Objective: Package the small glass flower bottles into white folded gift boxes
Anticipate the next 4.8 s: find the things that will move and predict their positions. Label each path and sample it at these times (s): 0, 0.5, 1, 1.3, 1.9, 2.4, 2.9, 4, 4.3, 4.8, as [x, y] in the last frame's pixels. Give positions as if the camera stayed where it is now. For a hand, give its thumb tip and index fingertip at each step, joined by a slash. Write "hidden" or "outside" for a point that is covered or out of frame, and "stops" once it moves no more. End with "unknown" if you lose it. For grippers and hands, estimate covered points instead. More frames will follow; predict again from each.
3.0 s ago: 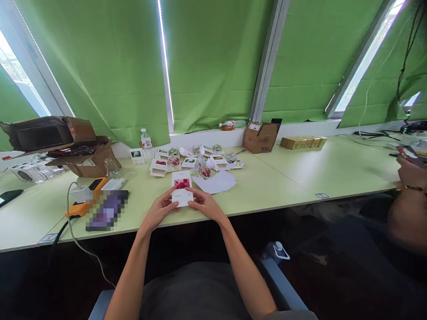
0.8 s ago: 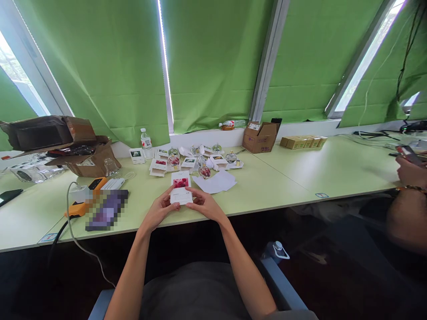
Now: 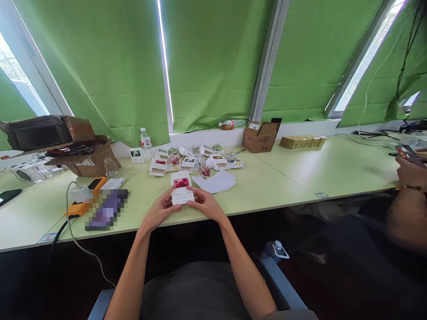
left hand: [181, 205]/[176, 184] [180, 204]/[177, 184] [180, 204]/[177, 185] [180, 204]/[177, 185] [180, 204]/[178, 186] [180, 204]/[180, 188] [179, 202]/[180, 188] [175, 197]/[178, 189] [176, 198]/[177, 187] [179, 201]/[177, 186]

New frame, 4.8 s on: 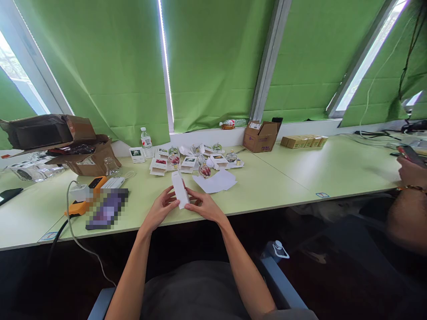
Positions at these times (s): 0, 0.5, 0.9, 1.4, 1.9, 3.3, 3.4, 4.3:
white gift box with red flower picture: [180, 190] [180, 190] [180, 191] [180, 193] [173, 191] [161, 186] [159, 186] [158, 189]
left hand: [179, 200]/[178, 185] [178, 200]/[175, 188] [177, 199]/[177, 189] [176, 198]/[174, 188] [171, 195]/[166, 186] [173, 200]/[168, 189] [176, 199]/[167, 189] [183, 202]/[177, 196]
right hand: [185, 207]/[184, 188] [188, 203]/[182, 193] [188, 203]/[183, 195] [189, 199]/[185, 193] [190, 199]/[189, 188] [186, 201]/[183, 197] [187, 201]/[183, 197] [188, 206]/[184, 203]

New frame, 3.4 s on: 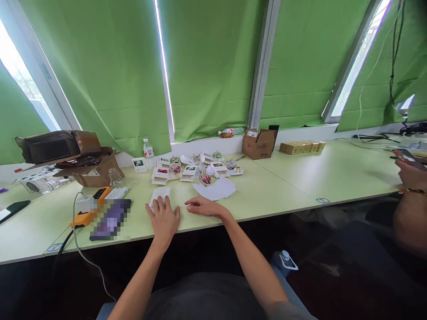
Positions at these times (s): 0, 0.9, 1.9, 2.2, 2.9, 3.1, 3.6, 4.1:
flat white unfolded box blank: [216, 189] [216, 189] [216, 189] [216, 189] [216, 190] [216, 192] [210, 195] [207, 196]
left hand: [177, 208]/[168, 198] [183, 211]/[178, 205] [176, 219]/[168, 232] [179, 241]/[173, 247] unknown
right hand: [187, 209]/[184, 205] [189, 215]/[184, 211] [205, 203]/[200, 201] [211, 199]/[207, 194] [208, 205]/[210, 200] [206, 206]/[210, 203] [201, 212]/[203, 208] [205, 207]/[206, 198]

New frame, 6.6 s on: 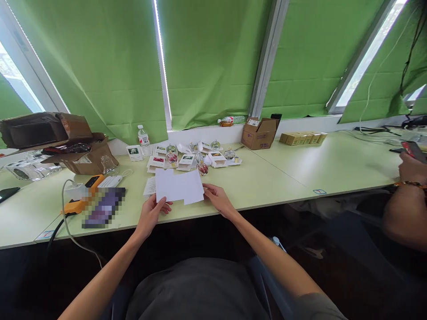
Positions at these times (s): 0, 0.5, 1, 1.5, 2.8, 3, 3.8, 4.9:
flat white unfolded box blank: [179, 187] [181, 189] [177, 191] [174, 193] stops
left hand: [167, 198]/[168, 198] [168, 200]/[170, 201] [171, 202]/[170, 211] [172, 202]/[174, 211] [173, 206]/[173, 217] [173, 207]/[173, 217] [174, 210]/[175, 215] [171, 204]/[172, 213]
right hand: [204, 187]/[197, 186] [201, 191]/[197, 190] [203, 189]/[199, 197] [200, 194]/[195, 197] [199, 195]/[193, 199] [198, 196]/[193, 199] [195, 201]/[198, 201] [197, 198]/[191, 190]

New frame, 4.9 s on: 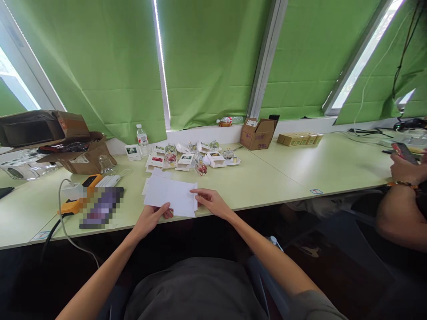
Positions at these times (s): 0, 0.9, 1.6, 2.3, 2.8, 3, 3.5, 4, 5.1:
flat white unfolded box blank: [171, 195] [172, 194] [172, 194] [170, 194] [171, 193] [171, 194] [175, 194] [179, 196] [186, 196]
left hand: [171, 204]/[172, 213] [171, 204]/[174, 210] [172, 206]/[173, 216] [172, 204]/[172, 215] [172, 205]/[172, 214] [172, 205]/[171, 216] [173, 207]/[173, 218] [174, 209]/[173, 219] [175, 211]/[178, 198]
right hand: [197, 197]/[191, 190] [192, 214]/[191, 188] [192, 207]/[190, 194] [195, 201]/[196, 181] [194, 203]/[196, 181] [195, 203]/[192, 185] [193, 203]/[189, 194] stops

